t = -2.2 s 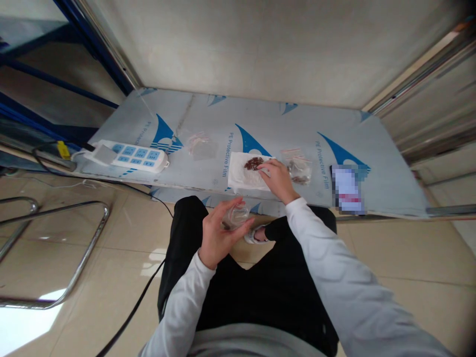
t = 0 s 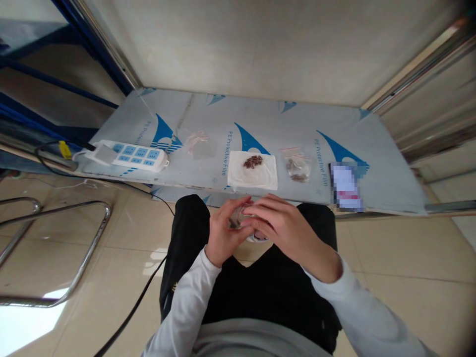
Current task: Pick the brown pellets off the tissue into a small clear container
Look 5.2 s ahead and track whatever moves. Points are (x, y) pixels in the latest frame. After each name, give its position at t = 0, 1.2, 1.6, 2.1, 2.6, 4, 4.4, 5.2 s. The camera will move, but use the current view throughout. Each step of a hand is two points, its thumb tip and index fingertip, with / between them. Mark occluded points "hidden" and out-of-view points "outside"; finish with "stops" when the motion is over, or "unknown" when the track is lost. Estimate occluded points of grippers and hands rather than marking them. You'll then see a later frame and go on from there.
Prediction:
small clear zip bag: (237, 219) (262, 240) (258, 237) (252, 238) (256, 232) (319, 162) (309, 158) (309, 158)
left hand: (258, 221)/(252, 199) (245, 217)/(245, 217) (250, 222)/(249, 220) (248, 226)/(249, 224) (244, 222)/(243, 221) (225, 187)/(225, 185) (205, 155)/(196, 151) (201, 157)/(201, 156)
right hand: (246, 223)/(242, 222) (266, 223)/(260, 217) (260, 229)/(259, 210) (251, 229)/(252, 223) (258, 225)/(257, 222) (313, 153)/(319, 146) (305, 182)/(320, 167) (295, 174)/(302, 164)

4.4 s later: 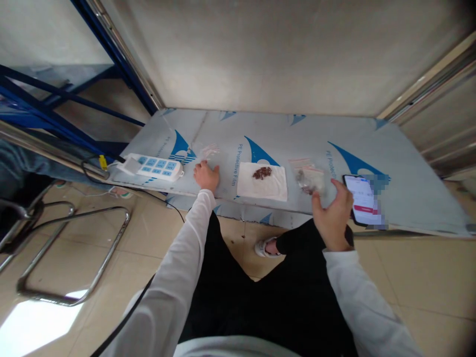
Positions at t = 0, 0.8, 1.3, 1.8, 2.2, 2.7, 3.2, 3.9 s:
small clear zip bag: hidden hidden (240, 180) (253, 211) (240, 230) (246, 256) (237, 234) (250, 216)
left hand: (217, 167)/(208, 163) (213, 169)/(213, 168) (228, 189)/(227, 187) (243, 214)/(244, 217) (250, 246)/(248, 252) (260, 272)/(258, 234) (248, 237)/(241, 216) (261, 222)/(251, 199)
right hand: (316, 194)/(331, 179) (305, 185)/(313, 176) (251, 187)/(250, 183) (266, 205)/(265, 201) (248, 238)/(243, 244) (253, 255)/(247, 255) (259, 193)/(256, 193) (264, 205)/(261, 204)

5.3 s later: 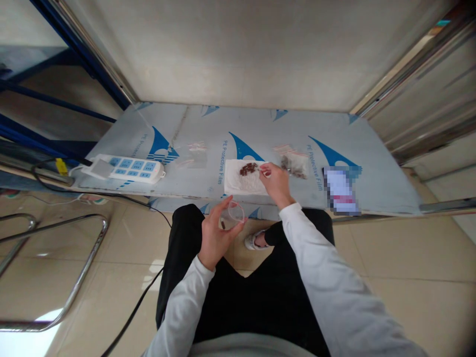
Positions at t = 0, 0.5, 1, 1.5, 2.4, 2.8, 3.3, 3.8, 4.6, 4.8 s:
small clear zip bag: (232, 216) (239, 217) (231, 214) (240, 217) (233, 212) (237, 214) (236, 215) (235, 215) (250, 235) (251, 232)
left hand: (244, 218)/(233, 197) (251, 218)/(241, 196) (243, 217)/(232, 196) (254, 219)/(245, 196) (243, 214)/(232, 195) (247, 217)/(237, 195) (247, 219)/(236, 197) (245, 217)/(235, 196) (237, 221)/(239, 217) (238, 227)/(241, 225)
right hand: (262, 173)/(259, 169) (246, 203)/(241, 202) (254, 172)/(252, 173) (257, 217)/(257, 216) (259, 188)/(254, 187) (256, 202)/(254, 197) (257, 190)/(254, 188) (255, 194)/(250, 190) (261, 228)/(255, 229) (268, 232)/(262, 222)

